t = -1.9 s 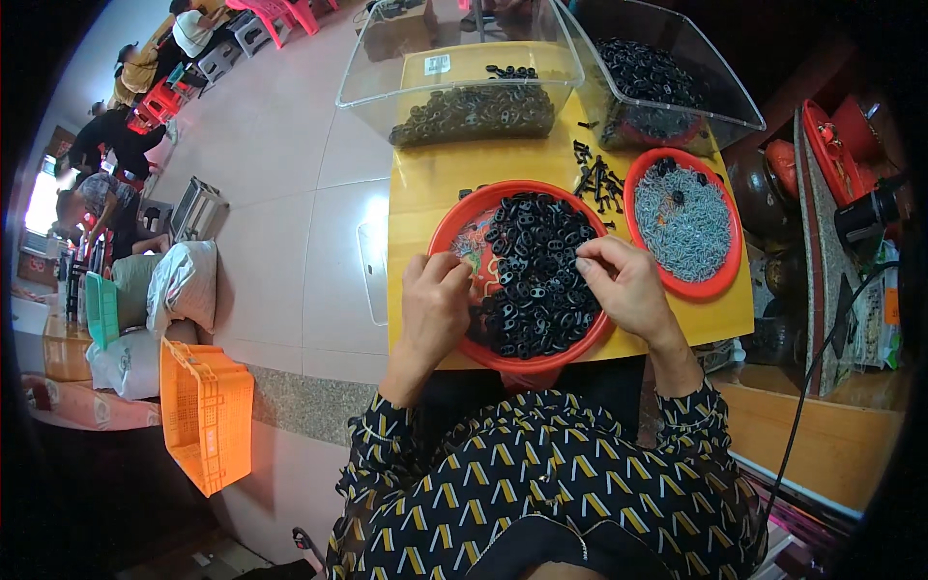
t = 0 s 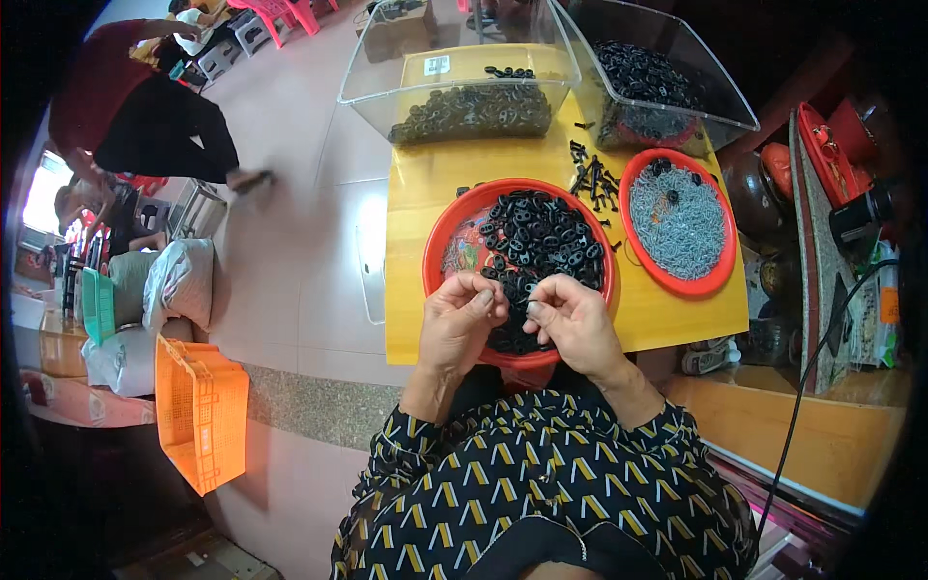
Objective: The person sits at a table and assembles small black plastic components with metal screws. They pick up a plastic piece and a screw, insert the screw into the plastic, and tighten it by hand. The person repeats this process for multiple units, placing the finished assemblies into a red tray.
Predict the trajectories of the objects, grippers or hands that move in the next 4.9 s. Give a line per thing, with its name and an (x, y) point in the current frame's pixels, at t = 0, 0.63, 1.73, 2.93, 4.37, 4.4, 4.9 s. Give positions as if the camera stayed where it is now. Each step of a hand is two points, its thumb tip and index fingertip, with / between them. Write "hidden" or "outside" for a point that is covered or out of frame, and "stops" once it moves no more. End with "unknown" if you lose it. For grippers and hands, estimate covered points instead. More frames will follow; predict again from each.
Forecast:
black oval plastic piece: hidden hidden hidden (492, 269) (498, 315) (498, 315) (504, 321)
small black plastic insert with metal screw: (531, 300) (512, 308) (515, 310) (547, 301) (522, 312) stops
left hand: (491, 294)/(488, 288) (493, 304)/(488, 292) (503, 311)/(498, 302) (491, 280)/(497, 260) (499, 330)/(497, 300) (500, 331)/(496, 300) (507, 336)/(504, 306)
right hand: (534, 305)/(533, 302) (515, 314)/(513, 310) (519, 313)/(517, 312) (549, 301)/(548, 302) (524, 317)/(525, 315) stops

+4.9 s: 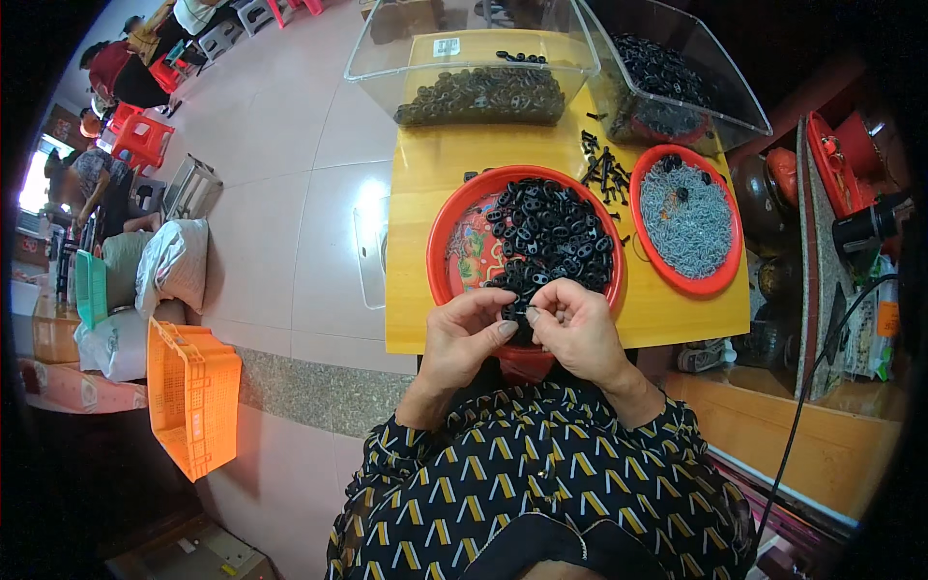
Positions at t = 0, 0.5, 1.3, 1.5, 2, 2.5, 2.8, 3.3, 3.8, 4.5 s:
small black plastic insert with metal screw: (528, 307) (524, 310) (542, 296) (540, 303) (552, 290) (543, 297) (536, 304) (534, 305) (527, 307) hidden
left hand: (513, 328)/(511, 296) (518, 331)/(519, 299) (512, 322)/(508, 293) (517, 323)/(514, 295) (519, 324)/(516, 295) (519, 322)/(516, 294) (520, 325)/(516, 294) (521, 325)/(518, 296) (524, 328)/(521, 300) (522, 333)/(527, 306)
right hand: (531, 312)/(533, 312) (525, 314)/(528, 305) (541, 305)/(545, 293) (540, 311)/(545, 298) (553, 296)/(559, 296) (546, 303)/(543, 291) (540, 309)/(539, 303) (538, 310)/(539, 306) (531, 313)/(528, 308) (536, 319)/(532, 309)

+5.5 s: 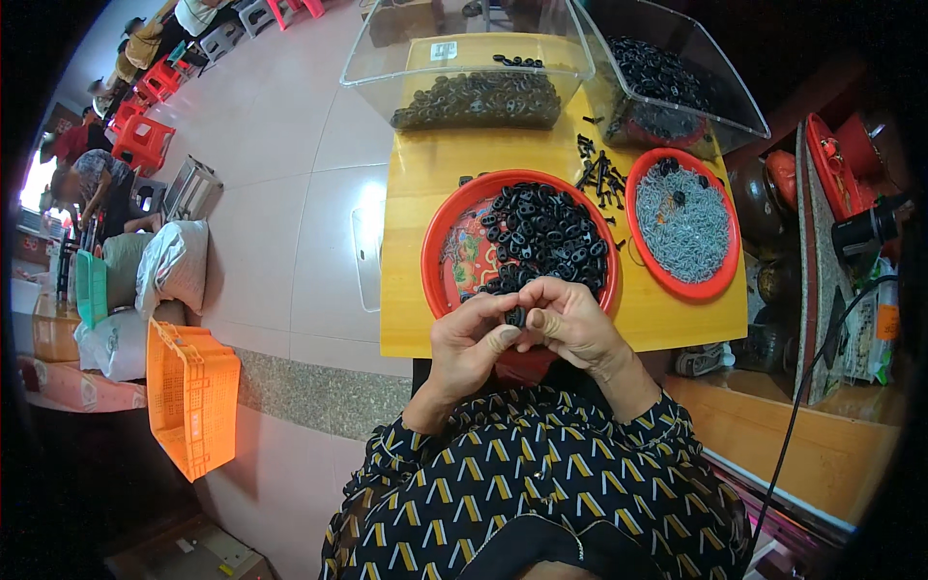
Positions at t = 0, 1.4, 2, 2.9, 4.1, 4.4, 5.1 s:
left hand: (515, 330)/(513, 297) (486, 273)/(489, 270) (481, 271)/(483, 266) (469, 297)/(471, 289) (515, 303)/(519, 305) (490, 301)/(498, 300) (492, 308)/(501, 305)
right hand: (533, 310)/(523, 305) (528, 238)/(529, 232) (545, 254)/(545, 251) (533, 280)/(533, 268) (532, 302)/(531, 297) (524, 309)/(522, 293) (516, 314)/(519, 308)

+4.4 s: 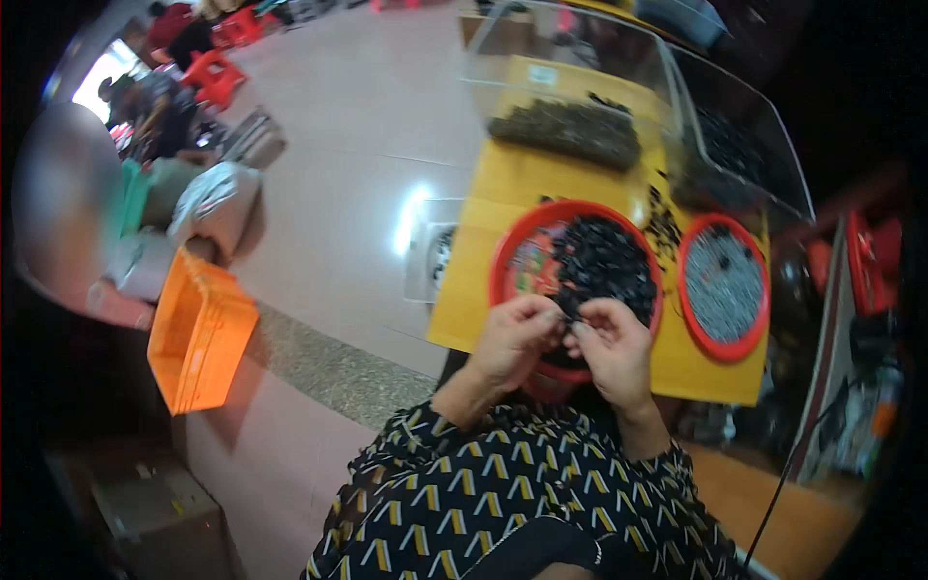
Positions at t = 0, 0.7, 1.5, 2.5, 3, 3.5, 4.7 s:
small black plastic insert with metal screw: (570, 320) (567, 323) (574, 328) (593, 328) (593, 313) (588, 327) (579, 328)
left hand: (552, 312)/(558, 313) (552, 318)/(560, 318) (569, 330)/(572, 330) (552, 248)/(557, 243) (561, 319)/(569, 308) (566, 321)/(565, 311) (560, 338)/(570, 315)
right hand: (578, 326)/(579, 312) (569, 330)/(573, 325) (576, 334)/(579, 330) (591, 334)/(592, 327) (598, 317)/(601, 311) (591, 330)/(590, 323) (580, 335)/(584, 332)

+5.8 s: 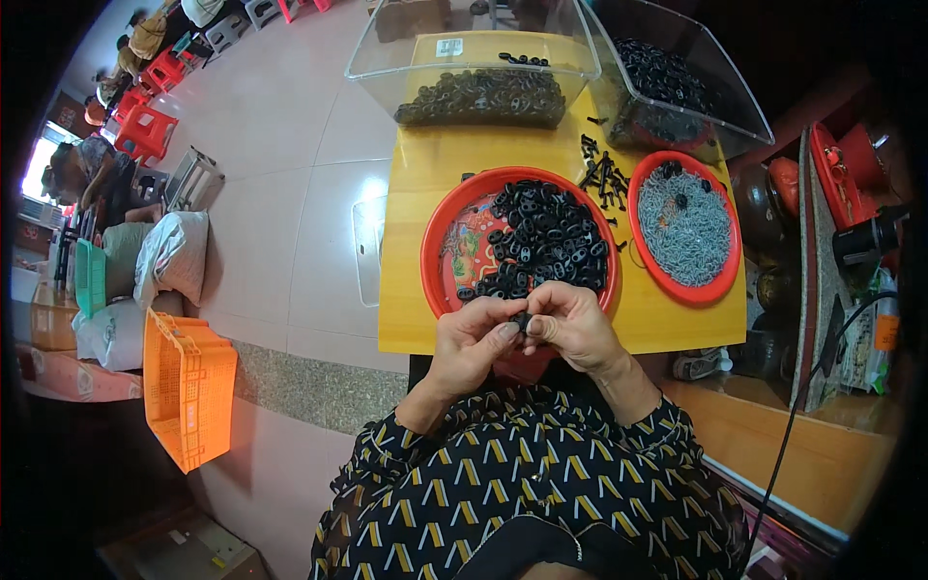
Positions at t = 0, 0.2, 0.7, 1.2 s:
left hand: (511, 325)/(521, 301) (514, 324)/(523, 297) (504, 312)/(514, 284) (517, 377)/(525, 337)
right hand: (530, 321)/(532, 318) (526, 316)/(529, 315) (541, 298)/(530, 297) (594, 231)/(593, 235)

